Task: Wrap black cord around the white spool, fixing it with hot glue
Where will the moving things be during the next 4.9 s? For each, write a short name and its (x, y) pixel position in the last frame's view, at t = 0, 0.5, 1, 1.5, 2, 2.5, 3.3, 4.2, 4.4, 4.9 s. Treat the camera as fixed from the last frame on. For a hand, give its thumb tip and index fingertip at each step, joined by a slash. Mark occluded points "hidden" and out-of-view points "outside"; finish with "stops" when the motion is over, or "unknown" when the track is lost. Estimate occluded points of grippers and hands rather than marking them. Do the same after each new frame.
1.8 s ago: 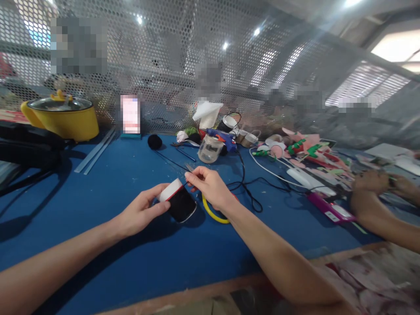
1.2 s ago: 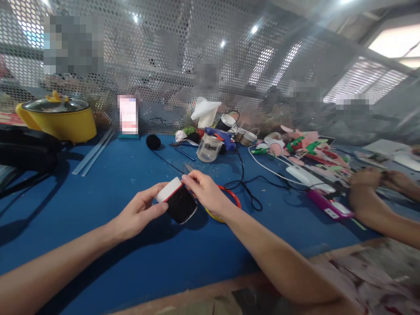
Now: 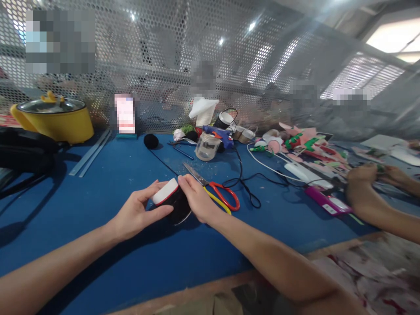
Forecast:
white spool wrapped in black cord: (173, 200) (170, 201) (168, 201) (167, 201) (161, 192) (158, 186) (151, 180) (176, 207) (181, 213) (186, 222)
black cord trailing from a small ball: (167, 164) (163, 167) (160, 168) (158, 169) (147, 164) (147, 161) (146, 158) (159, 172) (157, 179) (155, 182)
left hand: (172, 207)/(176, 196) (174, 204)/(172, 205) (173, 205)/(169, 206) (170, 199)/(171, 202) (161, 187)/(163, 186) (155, 182)/(157, 180) (148, 176)/(149, 173) (173, 210)/(171, 216) (177, 212)/(177, 219) (182, 225)/(186, 233)
right hand: (179, 175)/(178, 186) (173, 183)/(177, 189) (174, 184)/(176, 189) (171, 186)/(172, 190) (173, 197)/(178, 192) (178, 210)/(184, 212) (188, 189)/(194, 192) (175, 180)/(162, 184) (171, 182)/(153, 185) (159, 159)/(155, 168)

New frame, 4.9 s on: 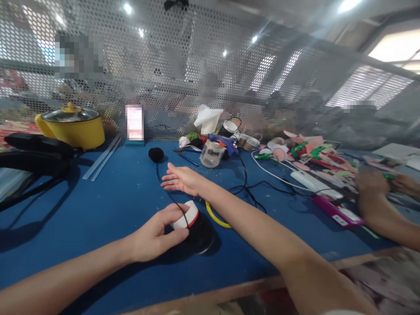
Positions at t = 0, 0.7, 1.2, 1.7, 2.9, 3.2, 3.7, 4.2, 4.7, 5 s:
white spool wrapped in black cord: (194, 227) (193, 231) (189, 222) (184, 212) (180, 201) stops
blue hot glue gun: (226, 143) (226, 143) (226, 143) (225, 143) (216, 192) (215, 197) (211, 199) stops
black cord trailing from a small ball: (164, 186) (167, 180) (157, 168) stops
left hand: (190, 229)/(193, 238) (188, 235)/(188, 243) (185, 225)/(185, 234) (180, 215)/(179, 224) (175, 202)/(178, 205) stops
right hand: (167, 164)/(164, 173) (153, 155)/(154, 157) (224, 135)/(229, 141) (217, 145)/(221, 150) (207, 203)/(213, 215) (207, 206)/(209, 213) (205, 208)/(206, 212) (203, 208)/(204, 214) (205, 208)/(209, 216) (207, 210)/(210, 216)

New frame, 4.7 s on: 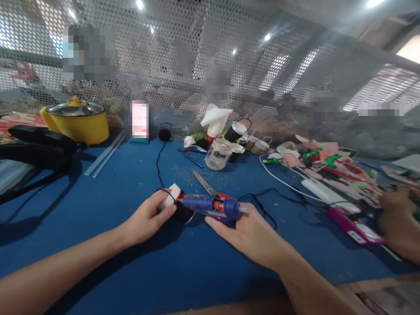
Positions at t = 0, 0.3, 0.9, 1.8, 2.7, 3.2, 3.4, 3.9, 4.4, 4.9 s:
blue hot glue gun: (217, 208) (218, 207) (221, 204) (221, 207) (223, 197) (224, 200) (224, 199) (224, 198) (224, 201) (223, 192)
left hand: (176, 204)/(180, 202) (177, 205)/(180, 205) (177, 205)/(178, 209) (178, 206)/(179, 209) (177, 207)/(177, 214) (179, 207)/(178, 212) (177, 206)/(178, 212) (177, 207)/(178, 212) (177, 207)/(177, 211) (177, 208)/(180, 209)
right hand: (209, 215)/(213, 223) (210, 217)/(214, 223) (212, 216)/(211, 217) (212, 217)/(208, 219) (216, 207)/(220, 219) (215, 208)/(218, 218) (216, 208)/(217, 216) (215, 208)/(219, 218) (214, 211)/(225, 225) (215, 204)/(231, 221)

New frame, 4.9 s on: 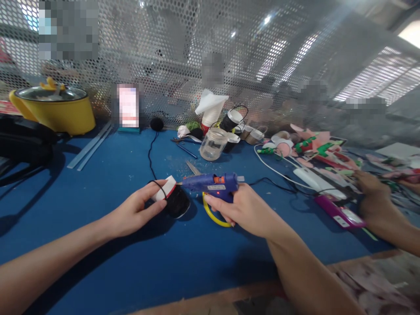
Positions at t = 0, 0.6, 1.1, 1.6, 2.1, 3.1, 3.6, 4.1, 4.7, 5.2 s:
white spool wrapped in black cord: (173, 197) (173, 197) (173, 197) (173, 196) (174, 197) (172, 197) (170, 198) (170, 198) (173, 203) (177, 206)
blue hot glue gun: (215, 185) (215, 185) (214, 186) (213, 196) (215, 187) (217, 167) (231, 129) (228, 133) stops
black cord trailing from a small ball: (150, 159) (150, 159) (150, 159) (150, 159) (150, 159) (150, 159) (150, 159) (150, 159) (150, 164) (165, 167)
left hand: (167, 201)/(171, 202) (168, 201)/(167, 206) (167, 201)/(168, 205) (167, 200)/(169, 204) (167, 202)/(168, 207) (166, 200)/(166, 205) (164, 200)/(162, 207) (165, 200)/(163, 208) (168, 205)/(170, 209) (171, 207)/(180, 198)
right hand: (206, 196)/(222, 213) (207, 197)/(218, 211) (207, 198)/(220, 211) (203, 207)/(214, 224) (207, 199)/(219, 214) (212, 180)/(219, 185) (227, 128)/(226, 133) unknown

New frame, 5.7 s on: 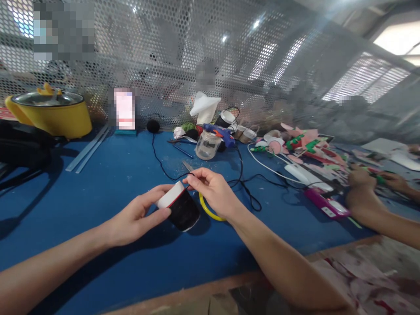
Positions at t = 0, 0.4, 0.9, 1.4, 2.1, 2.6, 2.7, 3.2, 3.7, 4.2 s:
white spool wrapped in black cord: (180, 207) (180, 207) (181, 204) (180, 200) (178, 198) (176, 200) (177, 200) (178, 201) (181, 193) (183, 188)
black cord trailing from a small ball: (163, 170) (163, 168) (162, 167) (162, 164) (162, 164) (162, 165) (162, 165) (165, 162) (165, 159) (164, 155)
left hand: (171, 209)/(181, 206) (171, 209)/(184, 198) (171, 209)/(181, 205) (178, 210)/(177, 200) (179, 200)/(177, 200) (179, 203)/(175, 206) (179, 204)/(174, 208) (180, 204)/(175, 208) (186, 195)/(181, 198) (183, 186)/(187, 187)
right hand: (187, 177)/(187, 181) (186, 179)/(188, 185) (187, 178)/(189, 188) (186, 177)/(189, 185) (184, 182)/(184, 186) (184, 182)/(183, 187) (184, 182)/(183, 186) (188, 180)/(186, 184) (188, 175)/(187, 178) (192, 171)/(190, 173)

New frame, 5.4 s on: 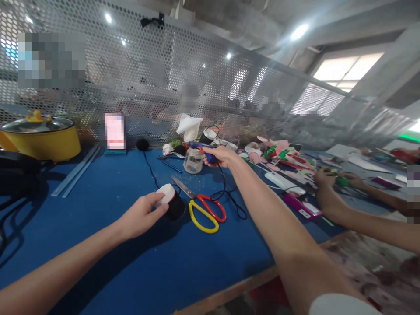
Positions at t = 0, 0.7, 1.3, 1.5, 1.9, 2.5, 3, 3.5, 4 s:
white spool wrapped in black cord: (171, 202) (173, 206) (179, 215) (179, 214) (183, 222) (175, 205) (169, 201) stops
blue hot glue gun: (207, 151) (190, 159) (179, 156) (191, 163) (181, 168) (195, 165) (202, 183) (195, 195) (193, 199)
black cord trailing from a small ball: (152, 173) (152, 173) (156, 182) (156, 183) (161, 189) (152, 171) stops
left hand: (169, 205)/(171, 209) (169, 207)/(172, 208) (175, 214)/(184, 206) (174, 213)/(182, 208) (178, 218)/(185, 215) (170, 206)/(175, 206) (164, 200)/(169, 200) stops
right hand: (201, 146)/(205, 150) (191, 165)/(189, 168) (176, 167)/(175, 168) (190, 175)/(188, 175) (179, 179)/(178, 180) (189, 182)/(187, 175) (192, 196)/(195, 201) (189, 205)/(191, 208) (190, 208)/(194, 214)

